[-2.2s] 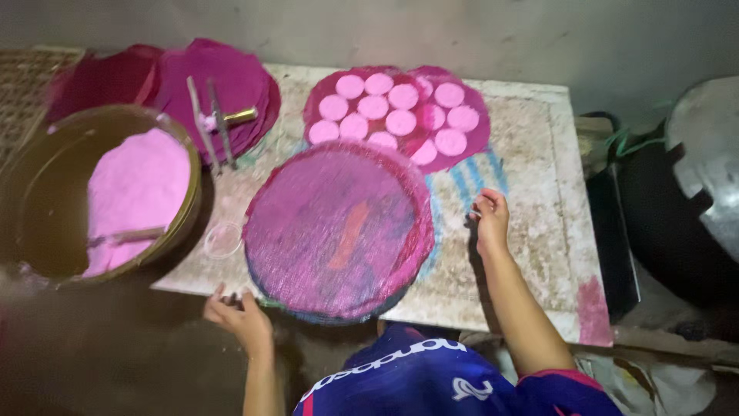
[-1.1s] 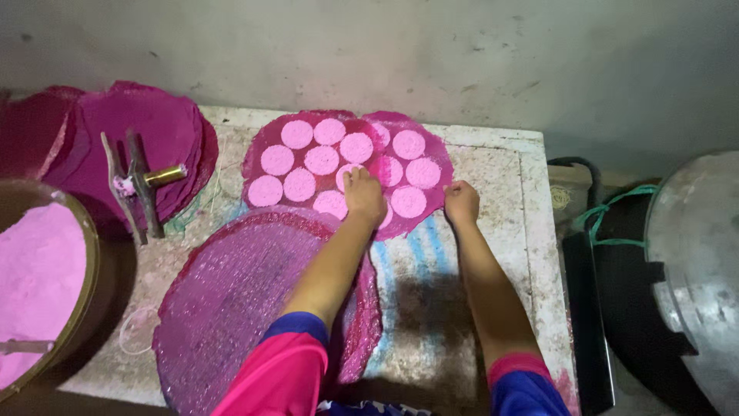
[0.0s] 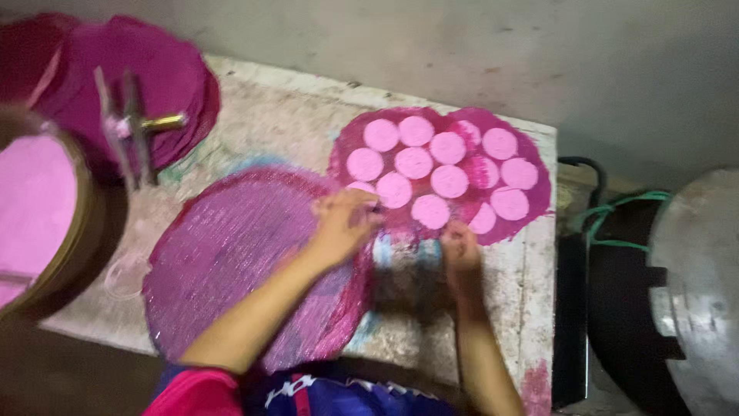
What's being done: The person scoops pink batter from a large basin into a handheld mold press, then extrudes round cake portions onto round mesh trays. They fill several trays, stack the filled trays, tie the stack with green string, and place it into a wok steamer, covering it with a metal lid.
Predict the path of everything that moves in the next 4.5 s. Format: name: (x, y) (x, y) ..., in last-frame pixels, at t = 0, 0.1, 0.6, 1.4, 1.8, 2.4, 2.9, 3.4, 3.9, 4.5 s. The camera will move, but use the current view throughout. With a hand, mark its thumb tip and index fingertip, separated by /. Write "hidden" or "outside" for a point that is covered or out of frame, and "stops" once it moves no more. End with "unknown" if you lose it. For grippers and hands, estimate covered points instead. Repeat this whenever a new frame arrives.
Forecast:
wooden mold press with brass nozzle: (132, 125) (132, 125) (132, 125) (132, 125) (105, 98) (147, 60) (237, 203) (187, 274) (176, 241) (193, 229)
white plastic ring: (127, 275) (127, 275) (127, 275) (127, 275) (127, 275) (115, 281) (192, 260) (149, 273) stops
round mesh tray on black basket base: (256, 272) (256, 272) (263, 233) (265, 210) (245, 228) stops
left hand: (377, 223)/(373, 204) (263, 220)/(255, 205) (203, 301)/(201, 282) (162, 279)/(143, 263) (133, 292)/(133, 284) (121, 306)/(127, 295) (200, 286)/(207, 279) (83, 186)/(119, 190) (95, 191)/(116, 199) (112, 172)/(133, 184)
right hand: (448, 236)/(452, 225) (405, 266)/(404, 253) (335, 260)/(326, 253) (354, 226)/(383, 207) (147, 146)/(147, 125) (177, 110)/(171, 94) (266, 263)/(256, 246) (251, 289)/(269, 321) (202, 249)/(247, 280) (216, 241)/(256, 248)

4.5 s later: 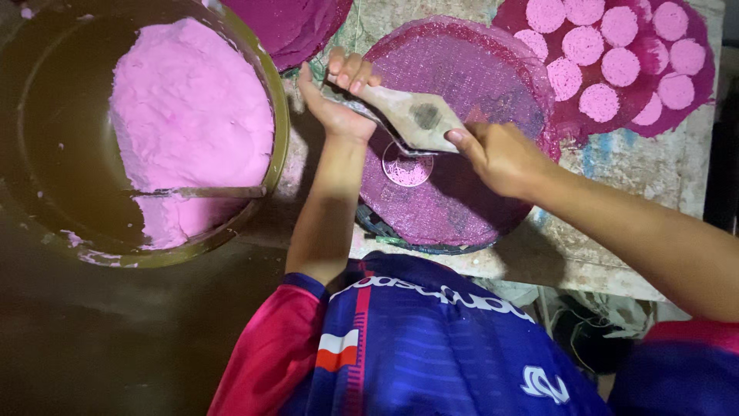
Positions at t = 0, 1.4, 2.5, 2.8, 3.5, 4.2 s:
wooden mold press with brass nozzle: (413, 121) (532, 114) (286, 357) (162, 253) (64, 187) (99, 139)
white plastic ring: (408, 164) (410, 158) (361, 96) stops
metal batter knife: (199, 193) (199, 193) (199, 193) (199, 193) (195, 159) (190, 111)
left hand: (306, 61)/(334, 74) (412, 193)/(394, 118) (266, 337)/(274, 323) (138, 267)/(171, 241) (99, 229)/(123, 222) (148, 181)/(156, 164)
right hand: (451, 131)/(464, 142) (556, 173)/(510, 178) (336, 364)/(359, 301) (341, 279)/(359, 246) (192, 181)/(191, 163) (238, 118)/(203, 83)

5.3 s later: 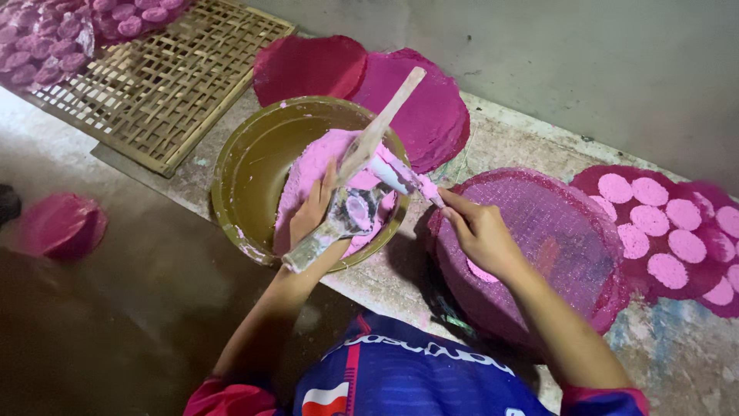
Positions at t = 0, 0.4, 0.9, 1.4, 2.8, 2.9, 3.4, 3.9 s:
wooden mold press with brass nozzle: (356, 191) (342, 184) (289, 188) (278, 183) (224, 187) (238, 185) (308, 219) (293, 197)
metal batter knife: (423, 188) (394, 182) (382, 176) (348, 200) (340, 266) (344, 247) (291, 216) (288, 197)
left hand: (357, 211)/(328, 159) (362, 216)/(359, 197) (290, 228)/(295, 222) (275, 217)/(282, 210) (251, 194)/(223, 172) (261, 190)/(234, 163) (315, 231)/(315, 201) (291, 201)/(293, 169)
right hand: (447, 211)/(440, 188) (435, 211)/(414, 178) (403, 197)/(397, 177) (373, 223)/(367, 202) (379, 274)/(361, 264) (384, 258)/(367, 248) (322, 234)/(305, 208) (319, 217)/(313, 202)

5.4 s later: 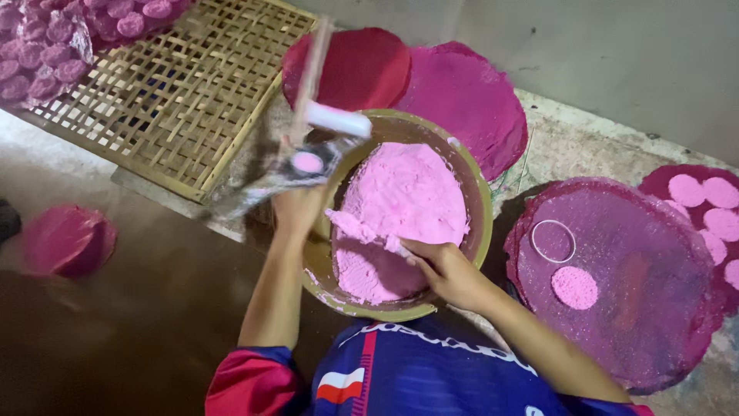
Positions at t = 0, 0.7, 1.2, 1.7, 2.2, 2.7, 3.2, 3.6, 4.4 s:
wooden mold press with brass nozzle: (306, 150) (435, 280) (529, 342) outside outside outside outside (550, 339) (508, 344)
white plastic ring: (553, 240) (553, 240) (553, 240) (553, 240) (553, 295) (552, 294) (560, 294) stops
metal batter knife: (372, 236) hidden hidden hidden hidden hidden (367, 295) stops
round mesh tray on black basket base: (612, 283) (612, 283) (612, 283) (579, 285) (622, 299) (621, 303) (626, 291) stops
left hand: (324, 173)/(295, 146) (429, 306)/(445, 278) (506, 358)/(524, 319) (495, 263)/(494, 244) (546, 333)/(546, 273) (546, 324)/(561, 270) (552, 320)/(562, 262) (577, 354)/(596, 303) (545, 343)/(530, 291)
right hand: (412, 261)/(397, 240) (506, 304)/(494, 247) (597, 412)/(566, 320) outside outside outside outside (692, 400)/(666, 353) outside

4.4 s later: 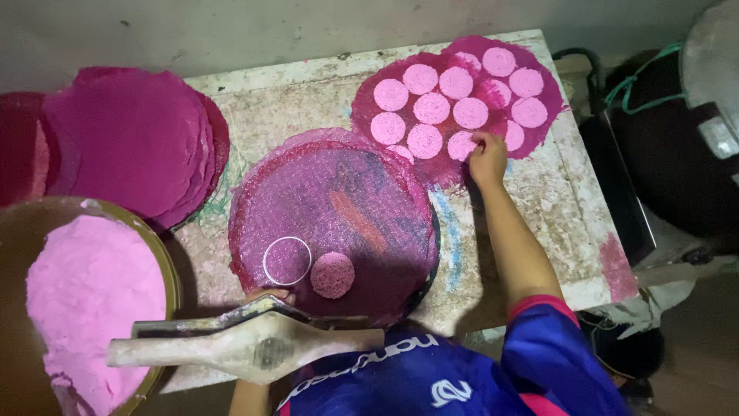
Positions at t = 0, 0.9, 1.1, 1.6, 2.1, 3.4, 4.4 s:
wooden mold press with brass nozzle: (260, 341) (271, 338) (269, 343) (269, 260) (381, 234) (273, 223) (263, 218)
round pink cake portion: (463, 146) (424, 88) (38, 245) hidden hidden hidden hidden
left hand: (306, 309)/(265, 273) (308, 326)/(280, 277) (296, 354)/(285, 291) (280, 284)/(241, 235) (304, 277)/(278, 219) (184, 193)/(194, 198) (161, 189)/(186, 185)
right hand: (477, 144)/(472, 134) (449, 119)/(449, 94) (137, 277)/(96, 243) (324, 313)/(311, 274) (413, 307)/(397, 275) (305, 233)/(338, 242) (306, 223)/(326, 231)

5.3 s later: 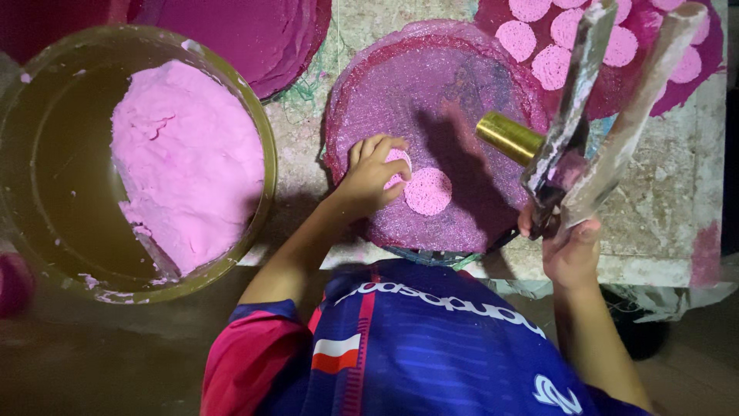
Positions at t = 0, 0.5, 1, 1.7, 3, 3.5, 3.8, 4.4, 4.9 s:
wooden mold press with brass nozzle: (568, 168) (570, 170) (570, 175) (557, 174) (560, 157) (513, 149) (413, 155) (391, 134) (376, 125)
white plastic ring: (391, 169) (392, 169) (389, 169) (387, 167) (377, 129) (383, 153) (382, 156) stops
left hand: (402, 189)/(405, 180) (399, 183)/(405, 175) (396, 173)/(395, 167) (362, 169)/(374, 140) (361, 162)/(343, 131) (382, 180)/(384, 163) (295, 78)/(347, 73) (273, 93)/(312, 104) (251, 68)/(295, 86)
right hand: (601, 230)/(546, 190) (600, 232)/(547, 189) (597, 237)/(548, 197) (584, 236)/(535, 204) (593, 216)/(531, 189) (543, 204)/(492, 195) (468, 155)/(460, 195) (423, 138)/(439, 154) (410, 135)/(423, 144)

